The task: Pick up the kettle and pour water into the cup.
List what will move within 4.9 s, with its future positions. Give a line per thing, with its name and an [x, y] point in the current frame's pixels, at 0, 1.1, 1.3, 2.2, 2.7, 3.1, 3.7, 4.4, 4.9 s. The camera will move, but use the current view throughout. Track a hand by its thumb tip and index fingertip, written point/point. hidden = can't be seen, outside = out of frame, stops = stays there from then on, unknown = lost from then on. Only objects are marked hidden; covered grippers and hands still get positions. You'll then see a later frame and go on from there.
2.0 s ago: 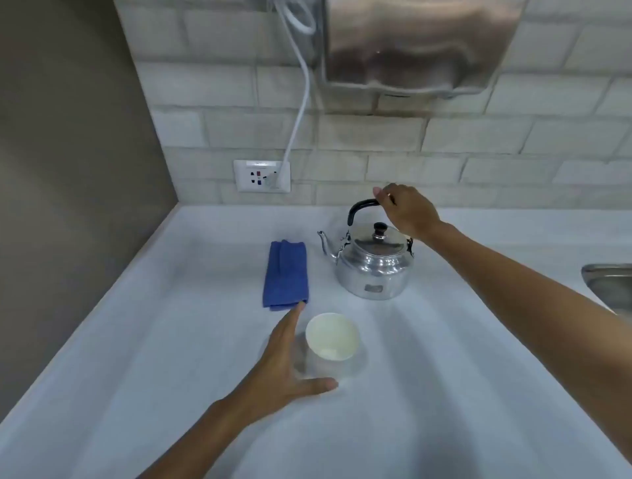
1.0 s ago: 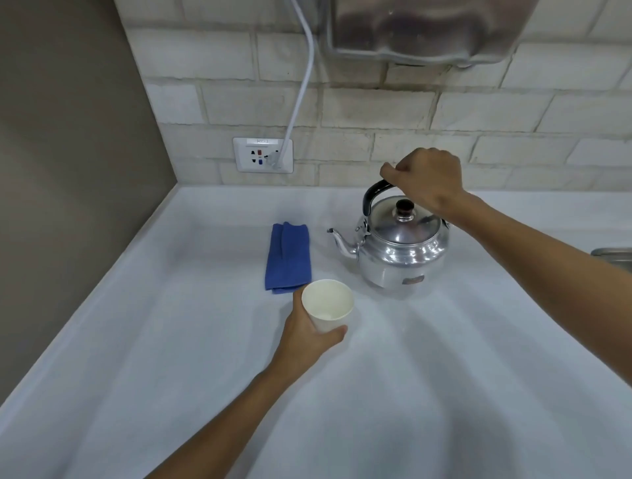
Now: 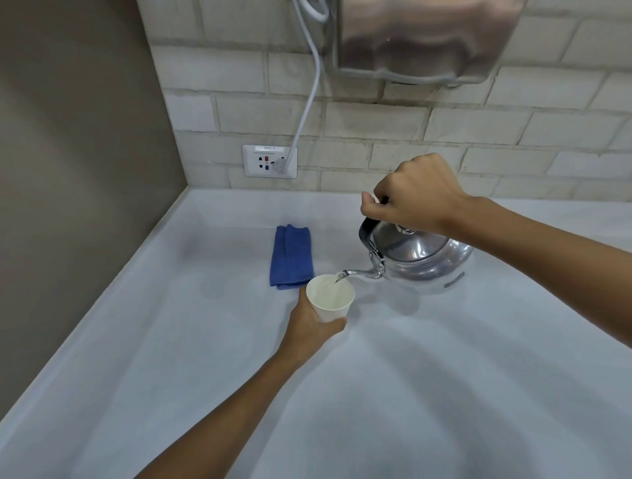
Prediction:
silver metal kettle: [420, 251] [428, 248] [429, 247] [435, 243] [440, 242] [441, 243] [421, 270] [379, 241] [374, 244]
left hand: [347, 320]/[323, 282] [348, 319]/[322, 282] [348, 319]/[323, 283] [347, 320]/[323, 282] [348, 319]/[324, 283] [347, 321]/[324, 283] [348, 320]/[321, 283] [349, 320]/[322, 285] [329, 333]/[309, 280]
right hand: [369, 191]/[407, 202] [372, 185]/[412, 195] [370, 187]/[410, 196] [375, 182]/[417, 192] [381, 178]/[422, 187] [381, 177]/[423, 188] [397, 188]/[426, 210] [381, 178]/[397, 190] [377, 170]/[384, 188]

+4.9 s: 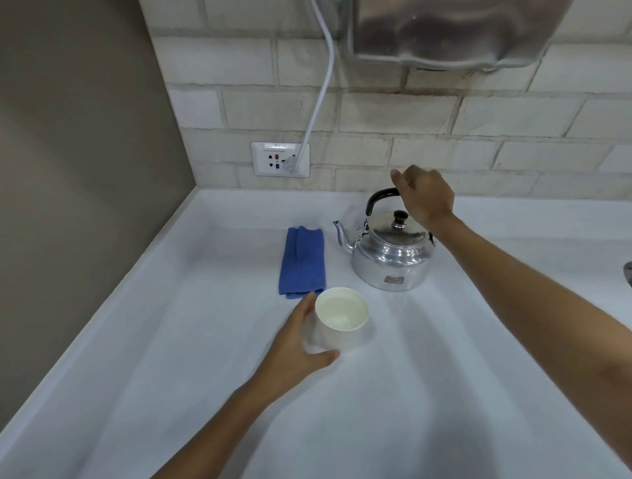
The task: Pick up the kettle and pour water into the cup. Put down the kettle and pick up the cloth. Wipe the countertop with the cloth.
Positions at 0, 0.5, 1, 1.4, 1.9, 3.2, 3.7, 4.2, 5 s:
folded blue cloth: [302, 262] [305, 260] [314, 270] [286, 292] [264, 350] [269, 448] [337, 456] [361, 465] [444, 369]
left hand: [340, 353]/[318, 293] [314, 262]/[307, 241] [326, 259]/[324, 243] [298, 280]/[307, 262] [278, 333]/[284, 305] [290, 428]/[283, 388] [288, 385]/[282, 344] [287, 369]/[276, 333] [291, 367]/[278, 332]
right hand: [396, 169]/[404, 189] [402, 343]/[409, 310] [398, 339]/[408, 307] [393, 338]/[407, 309] [391, 338]/[407, 310] [392, 340]/[408, 313] [383, 372]/[390, 337] [354, 456]/[355, 416] [432, 351]/[437, 318]

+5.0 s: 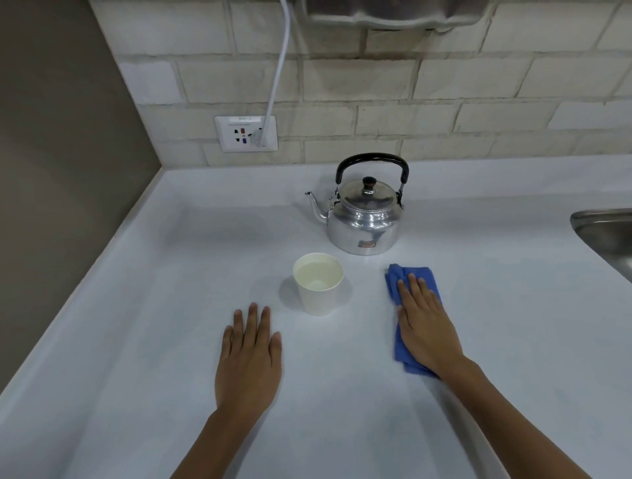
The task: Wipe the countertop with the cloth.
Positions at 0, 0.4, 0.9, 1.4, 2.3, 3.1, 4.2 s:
folded blue cloth: [416, 318] [369, 295] [414, 287] [421, 326] [378, 386] [269, 361] [276, 278]
left hand: [274, 331]/[260, 301] [273, 331]/[261, 302] [274, 333]/[261, 302] [274, 333]/[261, 302] [406, 372]/[387, 337] [284, 331]/[269, 298] [291, 266]/[296, 244]
right hand: [404, 304]/[408, 273] [352, 285]/[342, 260] [406, 280]/[401, 256] [412, 318]/[407, 287] [404, 297]/[409, 275] stops

